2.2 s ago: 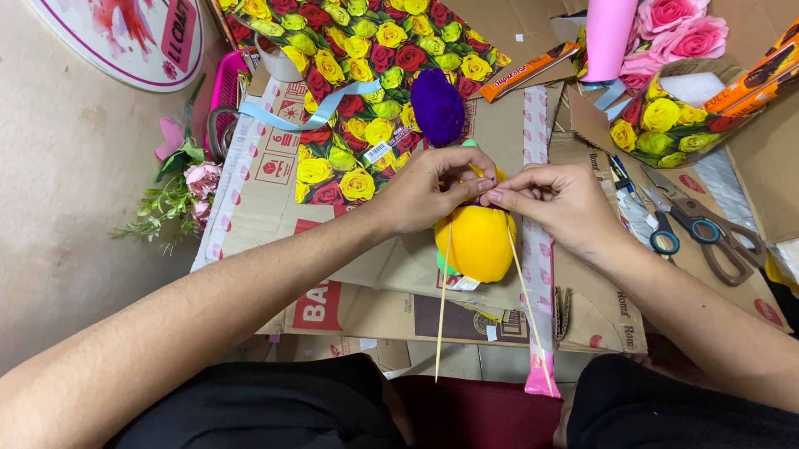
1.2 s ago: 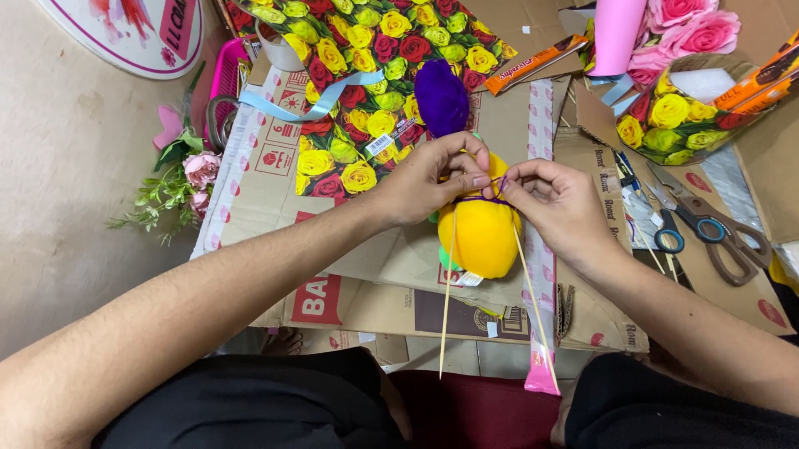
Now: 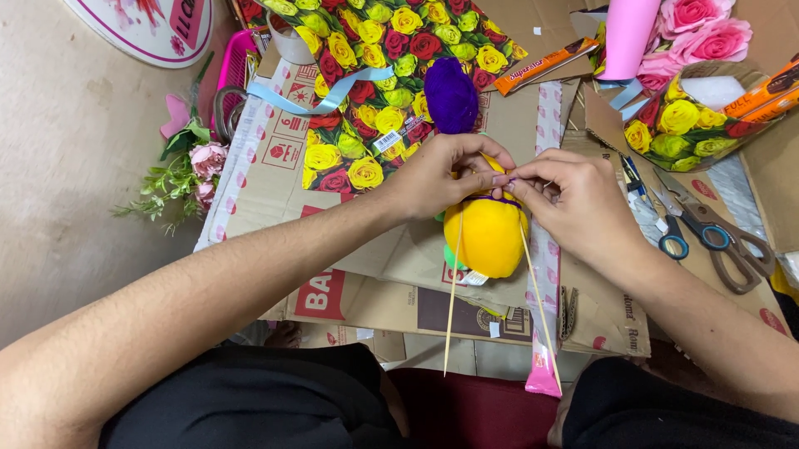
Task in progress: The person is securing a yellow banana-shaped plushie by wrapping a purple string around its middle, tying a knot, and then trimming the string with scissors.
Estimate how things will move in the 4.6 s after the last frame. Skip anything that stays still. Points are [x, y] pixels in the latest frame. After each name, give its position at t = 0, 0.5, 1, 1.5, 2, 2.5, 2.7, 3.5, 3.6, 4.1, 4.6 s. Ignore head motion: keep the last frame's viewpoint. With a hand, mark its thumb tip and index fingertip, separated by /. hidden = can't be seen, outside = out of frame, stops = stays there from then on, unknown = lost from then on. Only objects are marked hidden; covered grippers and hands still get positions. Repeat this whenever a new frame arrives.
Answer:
right hand: [514, 179]/[512, 180] [512, 193]/[508, 184] [517, 180]/[504, 182] [525, 183]/[525, 174] [507, 191]/[501, 177] [509, 190]/[503, 184] [512, 189]/[504, 185] [503, 204]/[509, 195] [504, 203]/[510, 195] [517, 191]/[508, 187] [517, 186]/[500, 189]

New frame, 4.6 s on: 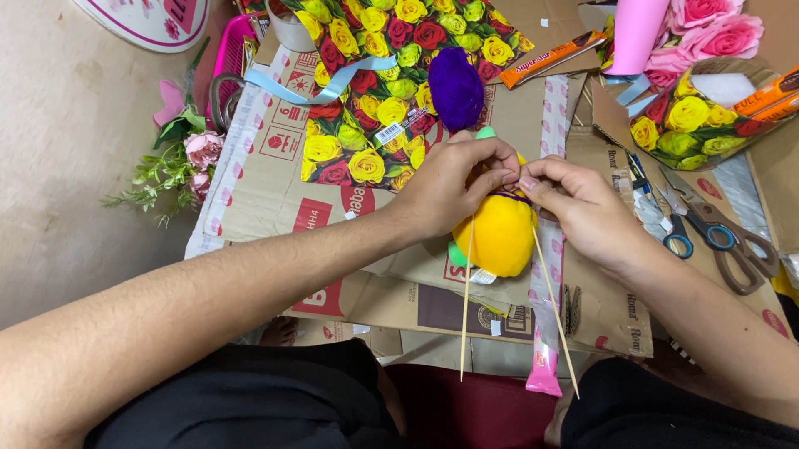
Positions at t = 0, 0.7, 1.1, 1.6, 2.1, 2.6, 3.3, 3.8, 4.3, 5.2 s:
left hand: [511, 170]/[515, 168] [513, 173]/[518, 175] [512, 171]/[516, 174] [511, 171]/[516, 174] [513, 173]/[518, 176] [488, 173]/[491, 176] [478, 191]/[481, 195] [484, 185]/[485, 187] [497, 191]/[489, 193] [497, 205]/[492, 200]
right hand: [522, 180]/[504, 182] [526, 184]/[515, 185] [523, 180]/[524, 173] [520, 184]/[522, 185] [533, 182]/[526, 184] [536, 197]/[531, 195] [538, 212]/[530, 206] [540, 201]/[534, 197] [533, 209]/[533, 199] [538, 212]/[528, 210]

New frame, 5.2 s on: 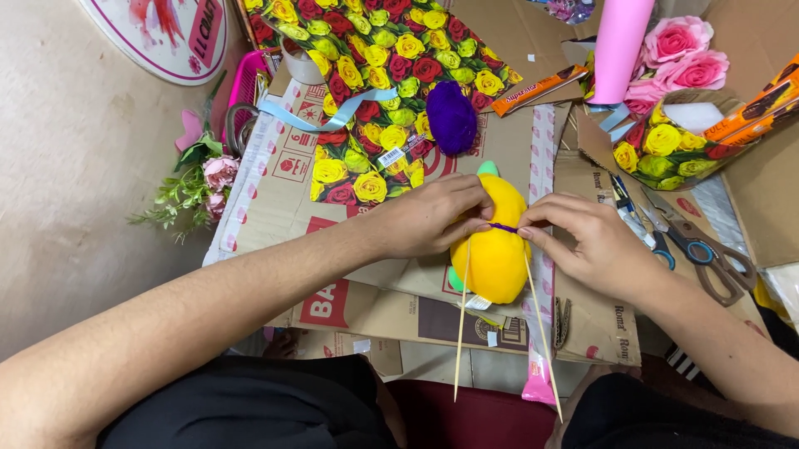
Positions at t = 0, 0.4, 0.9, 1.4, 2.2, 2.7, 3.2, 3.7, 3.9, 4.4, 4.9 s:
yellow banana plushie with wooden skewers: [491, 237] [490, 240] [489, 238] [490, 239] [495, 235] [513, 173] [509, 145] [506, 160] [493, 188] [489, 210] [488, 212]
purple string: [502, 227] [500, 231] [497, 231] [496, 232] [501, 225] [513, 199] [514, 187] [512, 177] [502, 186] [503, 199] [496, 201]
left hand: [490, 224]/[486, 219] [486, 227]/[485, 223] [482, 222]/[478, 222] [485, 218]/[481, 224] [476, 216]/[448, 231] [488, 218]/[470, 186] [486, 195]/[467, 148] [490, 185]/[475, 156] [484, 192]/[459, 152] [489, 191]/[488, 189] [482, 184]/[487, 181]
right hand: [528, 230]/[519, 228] [525, 234]/[514, 232] [527, 234]/[515, 233] [525, 233]/[513, 237] [546, 223]/[536, 216] [540, 212]/[559, 163] [552, 193]/[563, 162] [551, 186]/[557, 160] [535, 203]/[534, 178] [528, 203]/[516, 198] [520, 209]/[519, 211]

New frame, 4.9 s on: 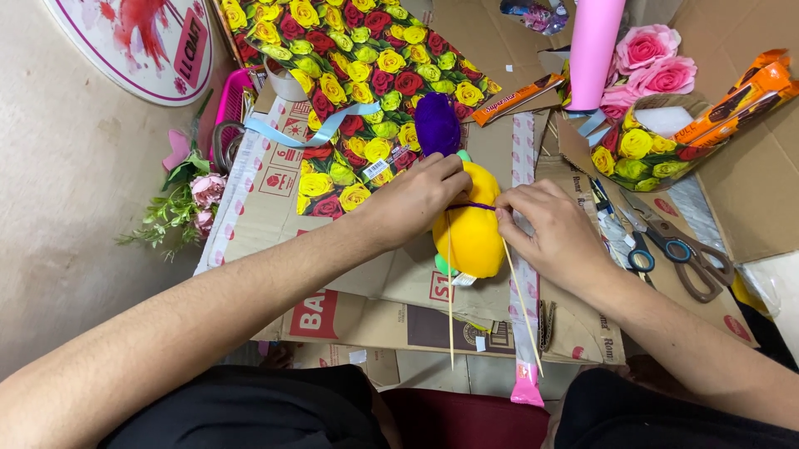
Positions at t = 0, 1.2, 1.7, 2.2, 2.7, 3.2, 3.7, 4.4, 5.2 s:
left hand: [463, 190]/[467, 187] [470, 198]/[470, 178] [479, 203]/[473, 192] [480, 200]/[484, 194] [487, 198]/[491, 193] [482, 199]/[486, 197] [477, 200]/[475, 199] [473, 202]/[472, 198] [482, 198]/[486, 190]
right hand: [500, 213]/[499, 214] [518, 209]/[515, 187] [507, 212]/[505, 205] [497, 204]/[497, 194] [495, 206]/[493, 198] [498, 211]/[494, 201] [495, 213]/[493, 208] [499, 212]/[495, 210] [496, 209]/[495, 200]

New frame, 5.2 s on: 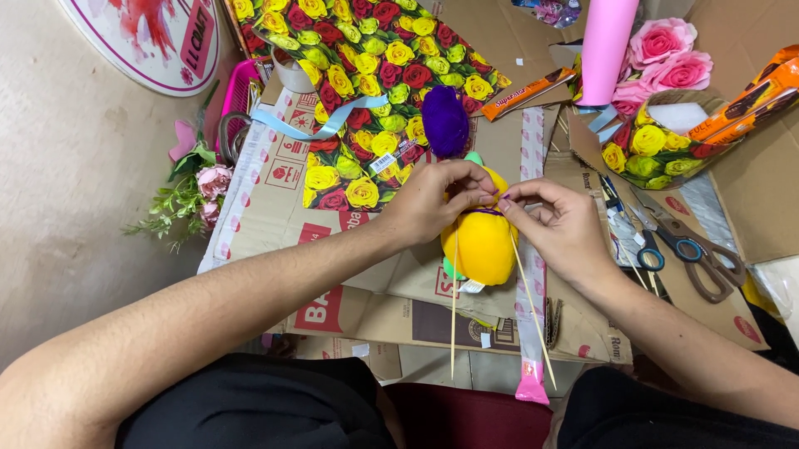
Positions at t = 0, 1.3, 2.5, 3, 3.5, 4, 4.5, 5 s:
right hand: [505, 207]/[504, 198] [500, 209]/[500, 202] [506, 202]/[503, 199] [505, 204]/[508, 197] [497, 205]/[499, 200] [496, 208]/[496, 201] [502, 209]/[492, 200] [493, 219]/[495, 205]

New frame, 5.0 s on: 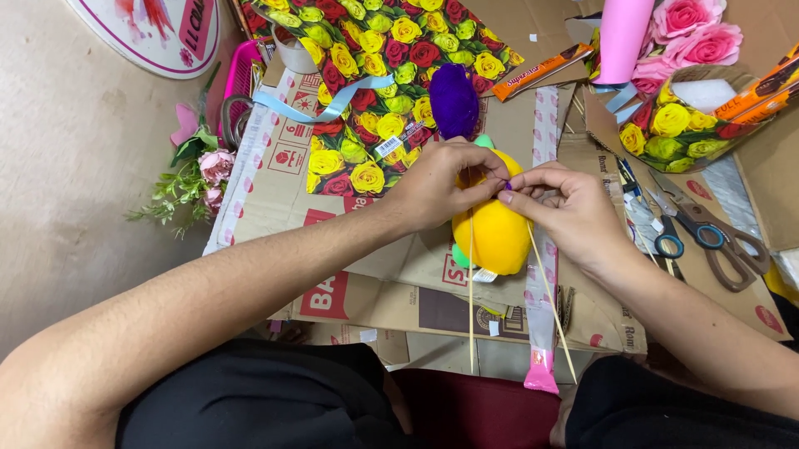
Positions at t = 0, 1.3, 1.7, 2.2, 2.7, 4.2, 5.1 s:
left hand: [498, 183]/[506, 177] [498, 180]/[493, 186] [500, 178]/[499, 187] [501, 178]/[502, 185] [505, 177]/[503, 181] [507, 183]/[504, 186] [490, 185]/[488, 192]
right hand: [503, 201]/[505, 186] [516, 185]/[501, 189] [537, 180]/[526, 171] [509, 193]/[509, 185] [517, 193]/[507, 182] [519, 188]/[519, 190] [527, 200]/[525, 201]

